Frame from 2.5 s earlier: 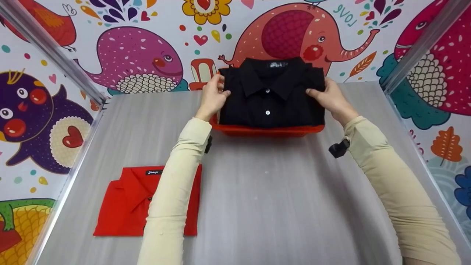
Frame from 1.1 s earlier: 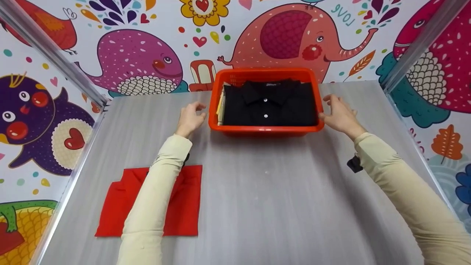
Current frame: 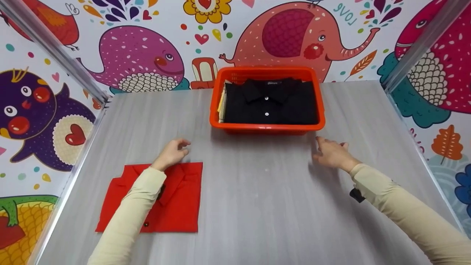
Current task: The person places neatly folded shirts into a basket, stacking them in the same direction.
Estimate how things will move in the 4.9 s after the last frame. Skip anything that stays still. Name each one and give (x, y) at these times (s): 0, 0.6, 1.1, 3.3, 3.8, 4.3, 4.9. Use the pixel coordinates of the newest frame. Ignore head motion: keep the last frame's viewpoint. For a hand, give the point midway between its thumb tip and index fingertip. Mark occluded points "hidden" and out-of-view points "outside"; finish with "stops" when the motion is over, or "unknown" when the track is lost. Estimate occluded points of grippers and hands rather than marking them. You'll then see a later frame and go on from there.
folded red shirt: (152, 199) (152, 199) (152, 199) (152, 199) (155, 197) (154, 197) (164, 197)
left hand: (188, 150) (164, 160) (138, 165) unknown
right hand: (314, 151) (301, 164) (284, 173) (203, 192) (197, 187) (190, 190) (200, 188)

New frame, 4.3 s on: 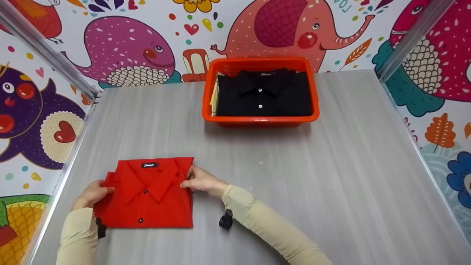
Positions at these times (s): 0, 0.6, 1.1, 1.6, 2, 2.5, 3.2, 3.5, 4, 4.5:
folded red shirt: (147, 194) (157, 193) (166, 191) (197, 183) (218, 177) (233, 175) (254, 169) (261, 164) (265, 147) (267, 131)
left hand: (110, 191) (121, 187) (131, 183) (159, 176) (177, 173) (194, 171) (214, 165) (220, 160) (225, 146) (226, 131)
right hand: (184, 186) (194, 183) (204, 178) (236, 170) (256, 165) (272, 165) (296, 162) (301, 158) (308, 142) (310, 126)

